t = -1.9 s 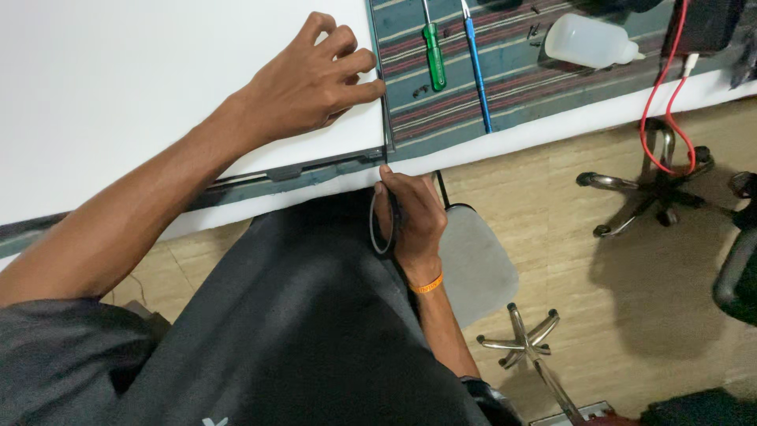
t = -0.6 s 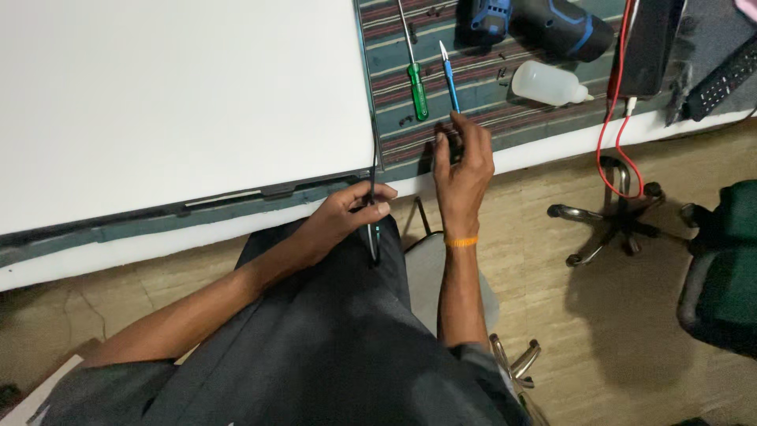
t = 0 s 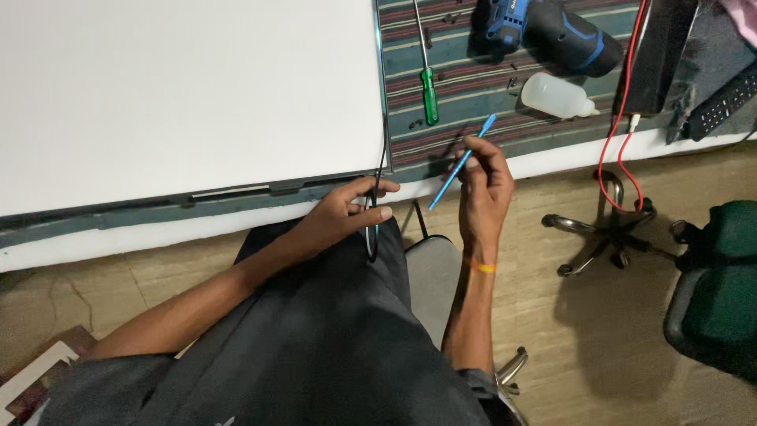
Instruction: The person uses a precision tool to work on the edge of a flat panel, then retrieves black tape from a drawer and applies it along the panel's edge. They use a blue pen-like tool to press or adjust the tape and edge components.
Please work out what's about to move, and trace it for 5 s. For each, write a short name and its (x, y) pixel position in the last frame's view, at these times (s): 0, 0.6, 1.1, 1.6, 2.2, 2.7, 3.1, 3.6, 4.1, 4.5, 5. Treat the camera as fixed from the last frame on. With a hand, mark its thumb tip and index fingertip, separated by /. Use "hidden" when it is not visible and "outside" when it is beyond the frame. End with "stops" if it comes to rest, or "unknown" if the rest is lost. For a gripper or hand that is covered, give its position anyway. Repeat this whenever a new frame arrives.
blue precision knife: (464, 161) (423, 214) (408, 219) (404, 217) (405, 217) (394, 216) (400, 204) (404, 210) (398, 229) (395, 225) (413, 222)
right hand: (466, 159)/(467, 141) (416, 200)/(418, 191) (403, 209)/(406, 199) (404, 210)/(405, 198) (403, 209)/(406, 200) (395, 214)/(396, 205) (399, 205)/(402, 194) (405, 207)/(408, 200) (393, 206)/(400, 196) (390, 203)/(396, 193) (400, 199)/(402, 193)

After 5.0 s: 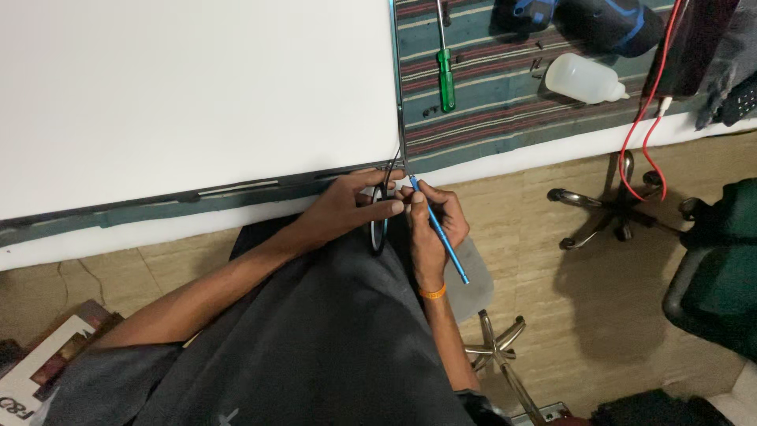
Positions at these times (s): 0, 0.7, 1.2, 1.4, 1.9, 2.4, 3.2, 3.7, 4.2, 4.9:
roll of thin black tape: (378, 221) (377, 220) (377, 221) (377, 218) (378, 218) (378, 215) (378, 214) (381, 218) (412, 224) (411, 224)
blue precision knife: (436, 227) (401, 231) (404, 223) (413, 234) (410, 231) (405, 217) (423, 211) (473, 111) (468, 93) (468, 93)
left hand: (399, 209)/(403, 177) (399, 207)/(402, 185) (397, 209)/(404, 178) (397, 207)/(401, 175) (398, 208)/(403, 175) (397, 203)/(401, 168) (397, 201)/(404, 167) (402, 201)/(409, 174) (428, 197)/(425, 171) (380, 183)/(377, 169)
right hand: (416, 191)/(418, 184) (394, 198)/(401, 189) (397, 195)/(403, 184) (407, 197)/(416, 189) (399, 197)/(407, 189) (396, 192)/(406, 178) (418, 177)/(421, 168) (474, 108)/(478, 81) (423, 207)/(439, 177) (415, 216)/(418, 206)

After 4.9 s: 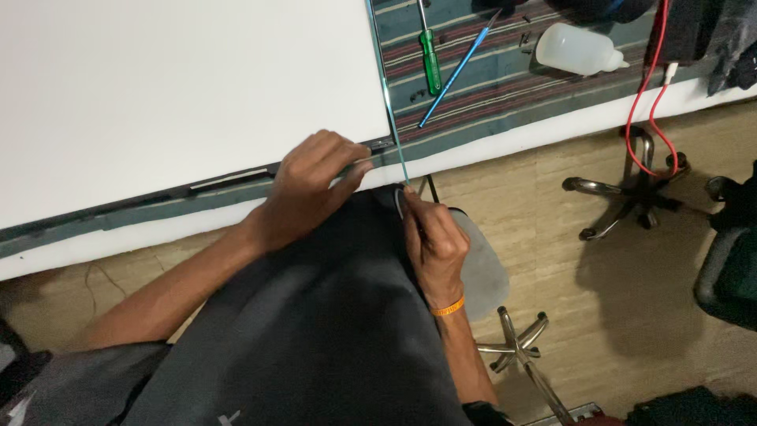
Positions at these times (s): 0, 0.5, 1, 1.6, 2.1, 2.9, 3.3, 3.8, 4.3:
left hand: (369, 171)/(365, 156) (373, 161)/(381, 107) (367, 162)/(384, 102) (369, 162)/(382, 104) (369, 162)/(385, 103) (368, 161)/(384, 105) (370, 162)/(382, 109) (369, 165)/(384, 119) (368, 161)/(386, 137)

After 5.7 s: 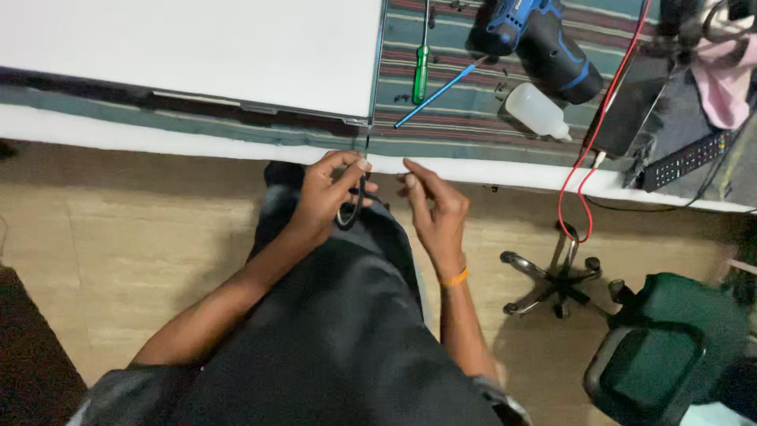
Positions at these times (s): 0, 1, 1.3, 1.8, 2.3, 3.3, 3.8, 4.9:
roll of thin black tape: (350, 204) (379, 185) (377, 185) (374, 186) (412, 203) (449, 125) stops
blue precision knife: (439, 92) (444, 149) (436, 152) (457, 161) (457, 213) (421, 174) (400, 163) (429, 187)
left hand: (360, 167)/(365, 166) (371, 161)/(372, 163) (368, 159)/(369, 163) (358, 163)/(359, 168) (403, 183)/(402, 171) (360, 143)/(368, 135) (368, 144)/(378, 140) (368, 146)/(378, 143)
right hand: (411, 177)/(407, 158) (419, 145)/(429, 139) (413, 147)/(421, 144) (428, 144)/(435, 142) (427, 213)/(438, 207) (402, 165)/(405, 167) (374, 147)/(385, 153) (426, 182)/(421, 168)

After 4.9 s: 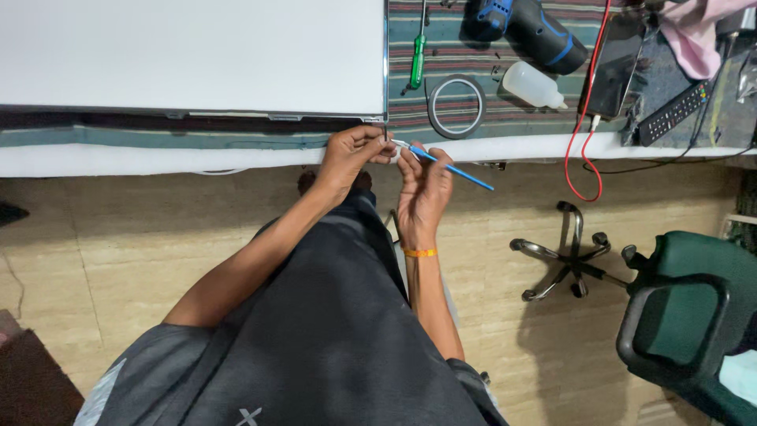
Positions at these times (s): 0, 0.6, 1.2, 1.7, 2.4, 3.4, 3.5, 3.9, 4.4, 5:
blue precision knife: (446, 166) (443, 160) (440, 165) (411, 172) (405, 158) (442, 159) stops
right hand: (442, 163)/(434, 152) (420, 146)/(422, 147) (420, 152)/(420, 151) (392, 144)/(402, 139) (383, 133)/(397, 130) (419, 148)/(416, 145) (419, 144)/(417, 144) (416, 143)/(413, 142) stops

